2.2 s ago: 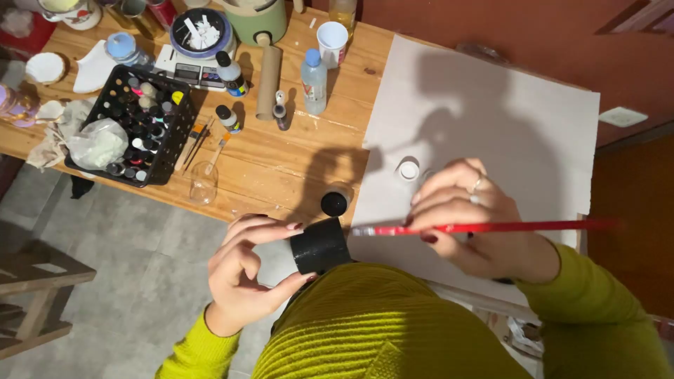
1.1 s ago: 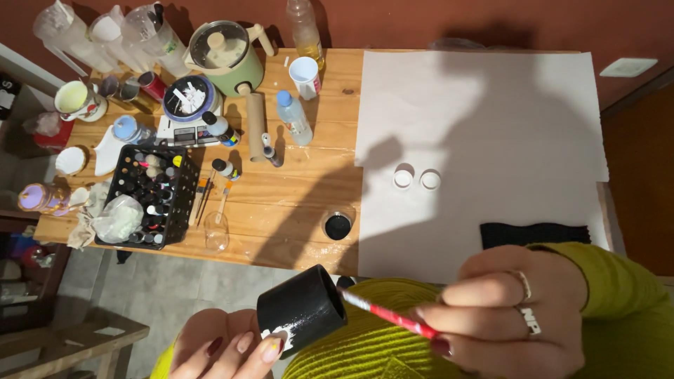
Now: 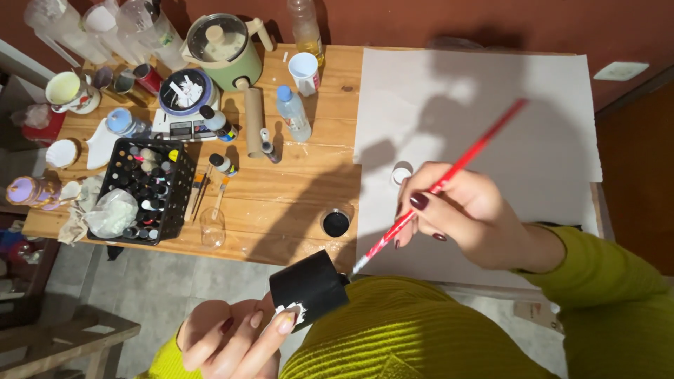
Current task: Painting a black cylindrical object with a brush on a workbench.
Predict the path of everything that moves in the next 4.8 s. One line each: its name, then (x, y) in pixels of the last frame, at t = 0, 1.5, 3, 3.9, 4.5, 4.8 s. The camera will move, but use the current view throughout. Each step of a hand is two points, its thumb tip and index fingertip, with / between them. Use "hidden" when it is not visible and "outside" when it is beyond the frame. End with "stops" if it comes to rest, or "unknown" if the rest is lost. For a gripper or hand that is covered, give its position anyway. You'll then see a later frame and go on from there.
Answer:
black cylindrical pot: (309, 288) (334, 272) (336, 263) (333, 259) (325, 264) (325, 264)
long red paintbrush: (436, 187) (443, 324) (462, 290) (470, 259) (457, 311) (432, 322)
left hand: (271, 283)/(269, 317) (308, 279)/(336, 247) (309, 275)/(306, 261) (308, 274)/(301, 267) (309, 287)/(282, 276) (310, 287)/(283, 277)
right hand: (423, 203)/(412, 213) (405, 310)/(388, 300) (411, 264)/(391, 270) (429, 253)/(419, 255) (415, 299)/(394, 289) (406, 300)/(391, 292)

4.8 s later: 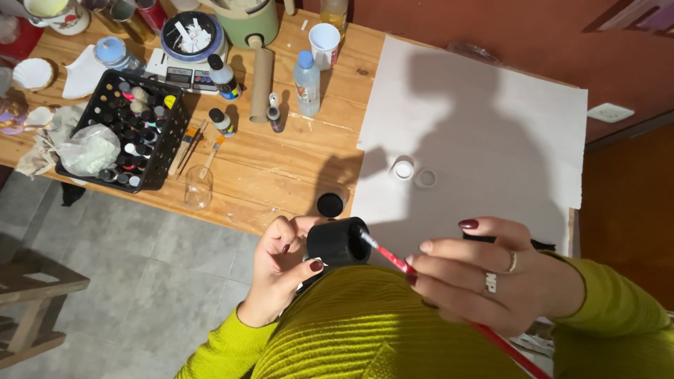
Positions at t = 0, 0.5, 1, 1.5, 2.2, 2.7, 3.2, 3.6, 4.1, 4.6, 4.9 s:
black cylindrical pot: (338, 242) (337, 239) (334, 233) (333, 233) (334, 234) (333, 234) (331, 232) (323, 217) (315, 211) stops
long red paintbrush: (463, 314) (515, 285) (517, 288) (503, 257) (489, 262) (487, 259) (499, 264) (494, 223) (456, 234) (448, 246) (446, 246)
left hand: (320, 263)/(291, 249) (319, 261)/(288, 248) (317, 254)/(288, 246) (315, 255)/(288, 247) (314, 256)/(287, 248) (315, 255)/(288, 247) (314, 253)/(287, 247) (313, 241)/(278, 246) (314, 235)/(273, 244) (313, 236)/(270, 249) (315, 236)/(271, 251)
right hand: (434, 289)/(423, 278) (450, 268)/(451, 255) (445, 270)/(447, 265) (462, 247)/(455, 247) (451, 260)/(440, 263) (453, 254)/(443, 259) (474, 252)/(463, 264) (486, 224)/(467, 218) (418, 226)/(416, 222) (405, 244)/(411, 237) (401, 242)/(407, 237)

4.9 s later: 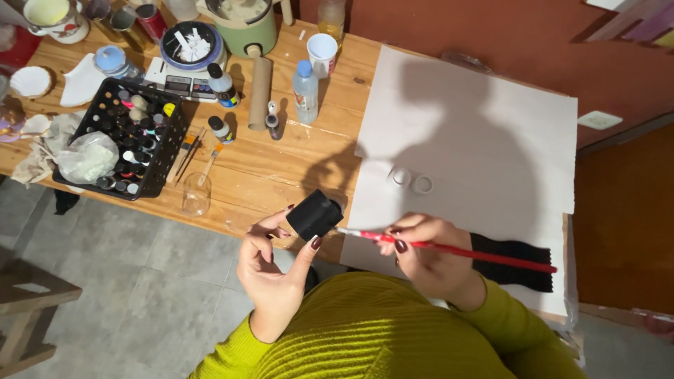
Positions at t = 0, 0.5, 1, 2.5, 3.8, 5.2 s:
black cylindrical pot: (314, 216) (315, 217) (318, 217) (349, 199) (390, 264) (393, 263)
long red paintbrush: (444, 248) (450, 246) (509, 215) (403, 169) (450, 246) (442, 234)
left hand: (315, 240)/(271, 255) (317, 241)/(274, 258) (297, 238)/(279, 247) (285, 195)/(343, 192) (357, 233)/(387, 248) (363, 230)/(391, 249)
right hand: (400, 245)/(406, 240) (405, 240)/(409, 237) (492, 203)/(492, 196) (381, 180)/(381, 186) (447, 250)/(443, 246) (433, 237)/(431, 241)

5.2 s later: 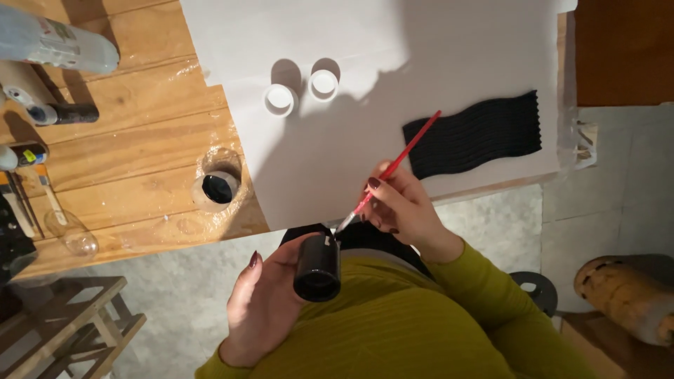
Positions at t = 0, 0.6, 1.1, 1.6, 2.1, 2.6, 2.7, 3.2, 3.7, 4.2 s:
black cylindrical pot: (318, 267) (319, 269) (321, 265) (317, 265) (316, 263) (309, 259) (307, 254) (291, 230) (254, 237) (220, 254)
long red paintbrush: (386, 174) (387, 169) (385, 166) (392, 173) (389, 179) (433, 179) (460, 235) (368, 227) (299, 296) outside
left hand: (255, 254)/(317, 237) (255, 255)/(317, 238) (256, 252)/(321, 235) (252, 250)/(317, 234) (249, 247)/(315, 235) (242, 244)/(302, 231) (243, 240)/(305, 229) (206, 232)/(274, 211) (135, 256)/(236, 217) (76, 275)/(202, 244)
right hand: (376, 184)/(375, 190) (373, 176)/(375, 183) (372, 178)/(373, 186) (378, 182)/(380, 191) (381, 184)/(383, 189) (409, 190)/(407, 185) (411, 248)/(409, 244) (311, 259)/(307, 266) (241, 320)/(223, 332) outside

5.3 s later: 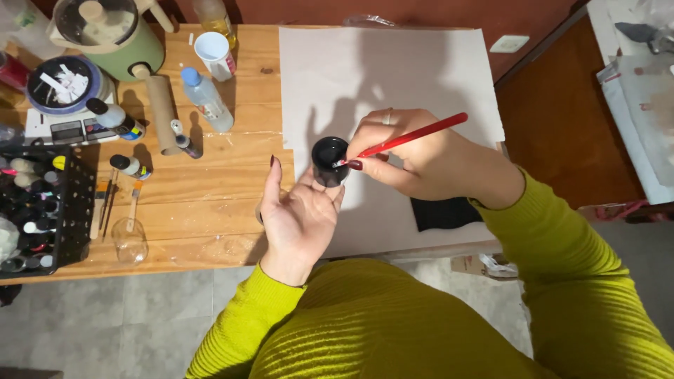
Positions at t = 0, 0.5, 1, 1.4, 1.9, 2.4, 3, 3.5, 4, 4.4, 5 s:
black cylindrical pot: (331, 161) (265, 175) (185, 215) (212, 196) (282, 128) (313, 123) (315, 120) (320, 126) (317, 121) (317, 125) (325, 126)
long red paintbrush: (400, 141) (460, 135) (294, 202) (311, 190) (385, 227) (406, 219) (406, 224) (401, 230) (406, 226) stops
left hand: (273, 159)/(327, 154) (185, 185)/(252, 171) (103, 245)/(173, 217) (134, 217)/(197, 195) (196, 132)/(290, 117) (224, 123)/(319, 111) (227, 123)/(320, 110) (233, 126)/(324, 116) (226, 122)/(325, 111) (229, 124)/(325, 115) (236, 124)/(332, 119)
right hand: (362, 167)/(355, 162) (431, 136)/(412, 131) (284, 209)/(284, 207) (300, 199)/(298, 195) (374, 210)/(370, 208) (395, 204)/(394, 199) (393, 208)/(388, 202) (388, 212)/(385, 206) (391, 214)/(388, 208) (394, 213)/(393, 204) (401, 208)/(398, 200)

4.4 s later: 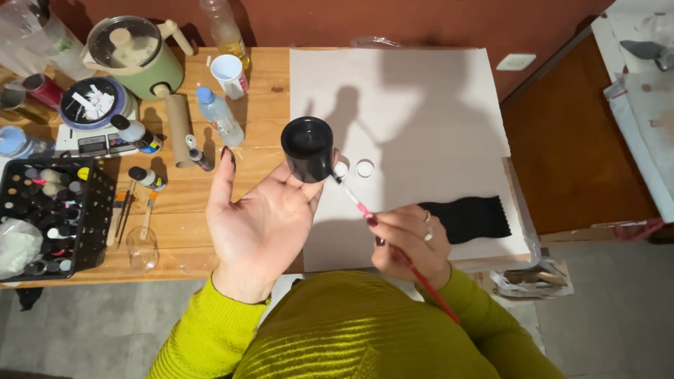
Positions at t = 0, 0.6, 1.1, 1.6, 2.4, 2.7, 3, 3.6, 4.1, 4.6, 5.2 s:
black cylindrical pot: (307, 149) (315, 151) (317, 151) (319, 151) (320, 155) stops
long red paintbrush: (395, 247) (395, 246) (392, 252) (394, 265) (396, 261) (398, 258) (410, 267) (407, 256) (407, 271) (422, 266) (398, 261)
left hand: (225, 148)/(316, 141) (232, 148)/(321, 144) (236, 151)/(315, 145) (234, 152)/(296, 139) (238, 153)/(321, 148) (236, 153)/(316, 147) (235, 154)/(321, 146) (235, 153)/(320, 150) stops
right hand: (382, 234)/(380, 225) (387, 229)/(383, 221) (381, 236)/(376, 226) (378, 243)/(373, 231) (379, 241)/(374, 229) (385, 238)/(378, 227) (392, 241)/(383, 229) (393, 235)/(387, 226) (384, 243)/(378, 234) (402, 243)/(399, 234) (384, 242)/(380, 233)

